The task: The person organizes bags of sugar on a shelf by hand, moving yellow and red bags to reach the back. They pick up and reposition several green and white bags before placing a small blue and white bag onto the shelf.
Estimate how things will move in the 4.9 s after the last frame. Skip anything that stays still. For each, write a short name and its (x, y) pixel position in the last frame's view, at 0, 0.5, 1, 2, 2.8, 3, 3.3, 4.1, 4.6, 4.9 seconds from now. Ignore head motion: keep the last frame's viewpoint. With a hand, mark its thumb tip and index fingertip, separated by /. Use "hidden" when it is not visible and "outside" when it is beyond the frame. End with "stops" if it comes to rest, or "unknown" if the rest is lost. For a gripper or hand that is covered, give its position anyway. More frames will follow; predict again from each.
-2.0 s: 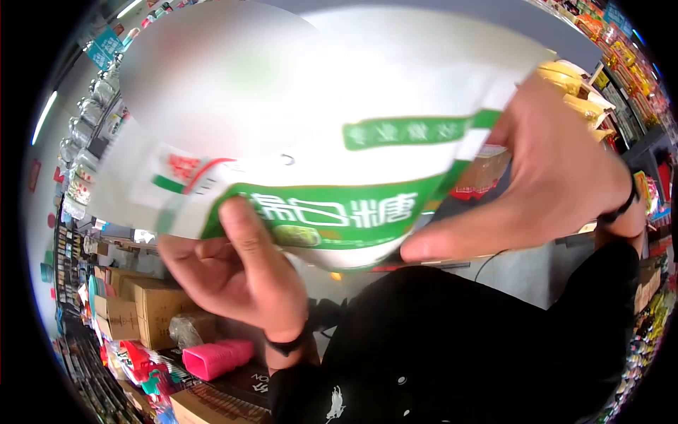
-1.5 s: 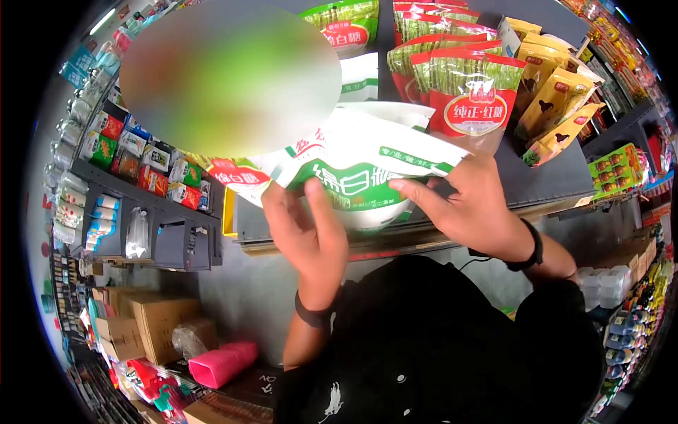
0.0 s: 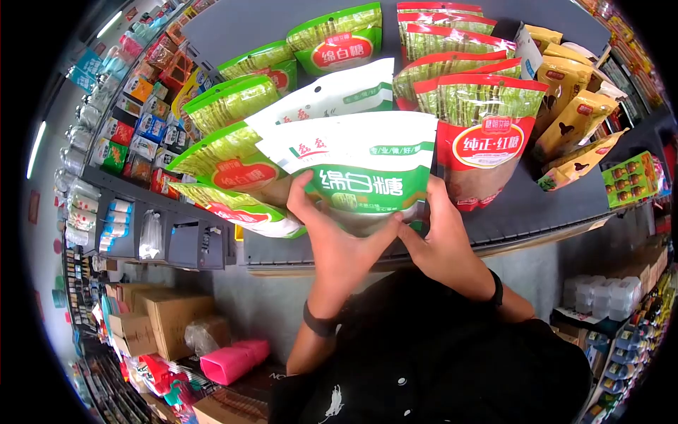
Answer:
white and green sugar bag: (358, 178) (359, 148) (354, 131) (347, 112) (342, 97) (346, 104) (351, 114) (355, 123) (334, 121) (334, 121)
white and green sugar bag: (339, 96) (339, 68) (336, 57) (322, 45) (332, 37) (327, 42) (332, 51) stops
lime green sugar bag with red label: (233, 166) (233, 166) (233, 166) (233, 166) (233, 166) (233, 166) (233, 166) (233, 166) (233, 166) (243, 133)
left hand: (395, 216)/(311, 170) (388, 193)/(315, 141) (376, 194)/(316, 134) (375, 197)/(346, 138) (381, 177)/(349, 121) (382, 185)/(350, 126) (396, 195)/(358, 129) (404, 223)/(386, 166) (262, 255)/(199, 220) (260, 241)/(239, 172)
right hand: (398, 219)/(405, 172) (395, 194)/(406, 152) (393, 177)/(403, 145) (400, 162)/(405, 141) (376, 160)/(391, 112) (407, 160)/(396, 94) (342, 9)/(345, 4) (379, 20)/(385, 18) (390, 252)/(379, 189) (295, 250)/(286, 189)

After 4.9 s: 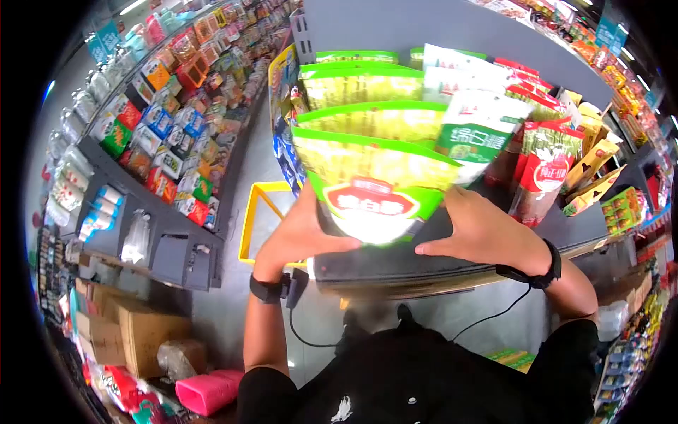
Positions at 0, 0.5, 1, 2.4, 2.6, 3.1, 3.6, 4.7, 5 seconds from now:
lime green sugar bag with red label: (371, 193) (365, 169) (354, 138) (356, 140) (355, 144) (391, 148) stops
lime green sugar bag with red label: (373, 122) (367, 103) (357, 71) (363, 84) (364, 85) (375, 94) stops
red bag of brown sugar: (548, 172) (548, 172) (548, 172) (548, 172) (548, 172) (548, 172) (534, 165) (515, 157) (513, 156)
left hand: (357, 246)/(335, 166) (344, 230)/(316, 146) (340, 201)/(325, 124) (340, 189)/(334, 168) (339, 197)/(334, 170) (451, 270)/(456, 218) (536, 218)/(529, 178) (523, 206)/(511, 172) (523, 203)/(510, 170)
right hand: (423, 251)/(421, 187) (385, 230)/(381, 186) (374, 197)/(373, 163) (390, 188)/(402, 170) (408, 195)/(418, 173) (566, 212)/(579, 185) (545, 213)/(545, 190) (540, 205)/(549, 163) (542, 205)/(549, 174)

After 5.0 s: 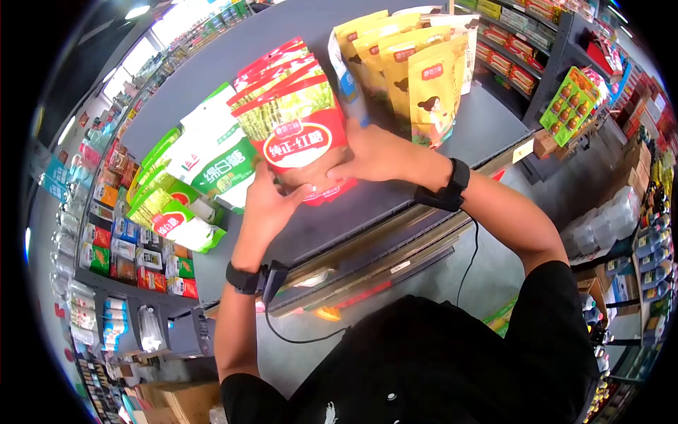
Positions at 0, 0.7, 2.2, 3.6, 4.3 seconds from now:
red bag of brown sugar: (298, 141) (305, 142) (315, 166) stops
blue and white sugar bag: (344, 74) (344, 74) (346, 85) (330, 331) (347, 369)
left hand: (309, 185)/(280, 164) (323, 195)/(313, 174) (328, 51)/(330, 48) (282, 343)/(269, 331) (348, 381)/(340, 367)
right hand: (334, 172)/(350, 128) (540, 297)/(539, 285) (494, 282)/(492, 278) (368, 347)/(371, 337) (367, 380)/(376, 368)

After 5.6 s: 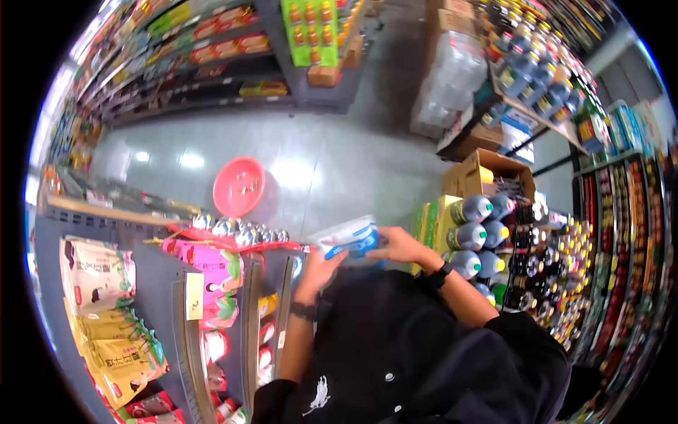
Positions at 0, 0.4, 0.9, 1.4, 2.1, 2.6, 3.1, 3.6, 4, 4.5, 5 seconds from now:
blue and white sugar bag: (345, 240) (324, 208) (327, 201) (354, 193) (315, 240) (318, 238) (345, 237) (327, 247) (316, 254) (298, 260) (287, 260)
left hand: (345, 252)/(340, 241) (313, 219)/(313, 216) (341, 210)/(339, 212) (362, 209)/(363, 210) (316, 226)/(319, 249) (319, 232)/(323, 244) (339, 234)/(340, 233) (326, 240)/(330, 251) (317, 247)/(320, 261) (301, 253)/(306, 268) (296, 250)/(298, 271)
right hand: (369, 255)/(370, 243) (332, 197)/(331, 195) (321, 181)/(318, 176) (342, 182)/(337, 176) (310, 229)/(310, 228) (321, 229)/(319, 226) (309, 262)/(303, 270) (309, 266)/(299, 269) (296, 263)/(284, 265) (299, 250)/(296, 256) (298, 247)/(297, 250)

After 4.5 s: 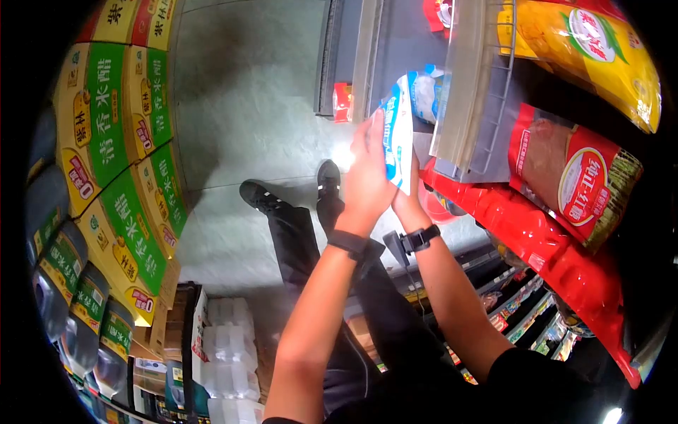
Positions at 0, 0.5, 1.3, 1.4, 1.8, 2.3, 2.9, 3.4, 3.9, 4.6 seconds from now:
blue and white sugar bag: (397, 132) (416, 118) (418, 101) (412, 101) (412, 101) (412, 101) (412, 101) hidden hidden hidden
left hand: (392, 157)/(376, 112) (401, 151)/(395, 98) (417, 142)/(411, 104) (410, 145)/(396, 112) (331, 232)/(324, 214) (239, 347)/(242, 337) (156, 327)/(165, 316) (96, 313)/(109, 307) unknown
right hand: (387, 146)/(393, 124) (387, 149)/(388, 137) (400, 136)/(406, 129) (398, 138)/(405, 130) (362, 183)/(388, 161) (344, 292)/(340, 287) (343, 276)/(338, 263) outside unknown

